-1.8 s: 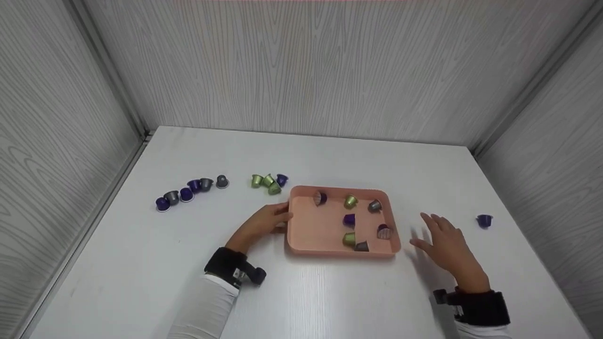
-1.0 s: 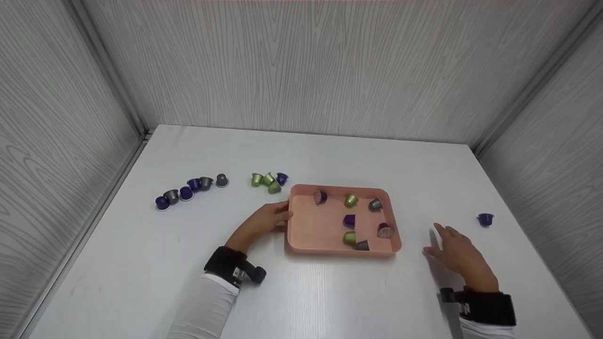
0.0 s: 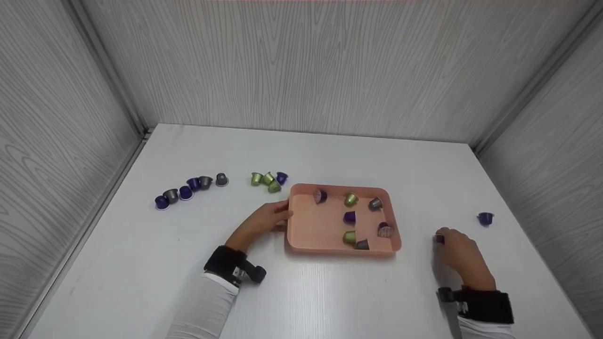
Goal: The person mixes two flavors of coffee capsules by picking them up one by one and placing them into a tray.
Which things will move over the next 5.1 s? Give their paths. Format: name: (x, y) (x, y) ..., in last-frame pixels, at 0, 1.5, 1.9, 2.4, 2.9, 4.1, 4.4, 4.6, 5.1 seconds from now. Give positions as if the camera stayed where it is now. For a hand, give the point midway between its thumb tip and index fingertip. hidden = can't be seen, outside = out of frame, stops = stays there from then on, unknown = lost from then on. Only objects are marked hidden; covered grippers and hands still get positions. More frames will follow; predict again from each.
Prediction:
purple coffee capsule: (440, 239) (423, 224) (409, 215) (378, 208) (350, 211) (325, 215) (321, 220) stops
right hand: (435, 236) (415, 222) (402, 213) (371, 206) (342, 207) (321, 213) (320, 209) (323, 209) (336, 211)

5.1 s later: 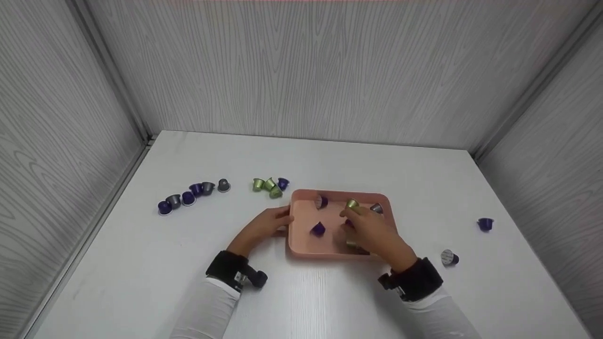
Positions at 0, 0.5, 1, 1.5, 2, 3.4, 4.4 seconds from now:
right hand: (337, 217) (354, 214) (360, 210) (389, 212) (413, 219) (446, 246) (445, 247)

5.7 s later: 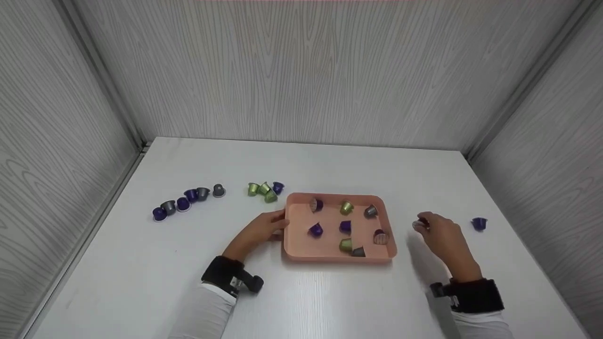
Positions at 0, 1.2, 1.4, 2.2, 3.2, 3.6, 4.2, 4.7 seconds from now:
purple coffee capsule: (420, 225) (370, 208) (360, 205) (334, 208) (322, 212) stops
right hand: (412, 218) (361, 200) (352, 200) (326, 206) (324, 200) (343, 205) (377, 200) (407, 197)

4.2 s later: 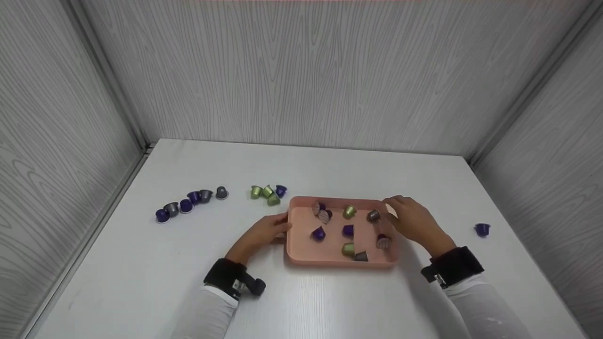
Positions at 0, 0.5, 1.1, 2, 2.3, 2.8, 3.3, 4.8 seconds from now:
purple coffee capsule: (482, 230) (482, 230) (482, 230) (482, 230) (481, 227) (475, 227) (463, 217) (412, 200)
right hand: (380, 204) (410, 202) (443, 204) (475, 217) (473, 220) (468, 224) (453, 215) (405, 199)

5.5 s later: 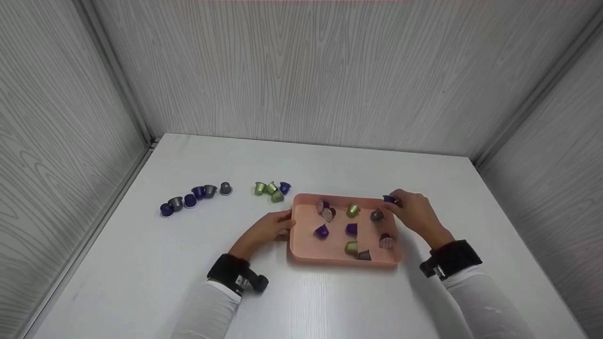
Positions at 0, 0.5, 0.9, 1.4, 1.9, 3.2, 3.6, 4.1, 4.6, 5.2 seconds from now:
purple coffee capsule: (390, 200) (374, 199) (368, 209) (365, 216) stops
left hand: (292, 211) (292, 211) (292, 211) (292, 211) (292, 210) (292, 211) (292, 210) (292, 210) (292, 208) (288, 192)
right hand: (381, 197) (365, 197) (360, 208) (356, 208) (371, 206) (386, 215) stops

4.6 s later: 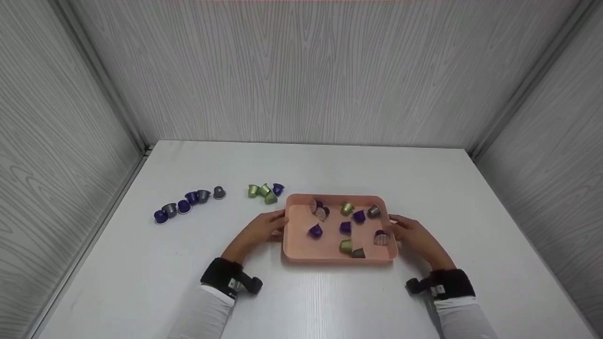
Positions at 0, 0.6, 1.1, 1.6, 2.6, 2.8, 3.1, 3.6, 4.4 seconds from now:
green coffee capsule: (270, 199) hidden hidden (273, 200) (281, 207) (282, 209) (281, 208) (282, 198) (310, 218)
left hand: (285, 209) (280, 193) (275, 187) (272, 194) (278, 201) (278, 202) (278, 203) (280, 194) (308, 215)

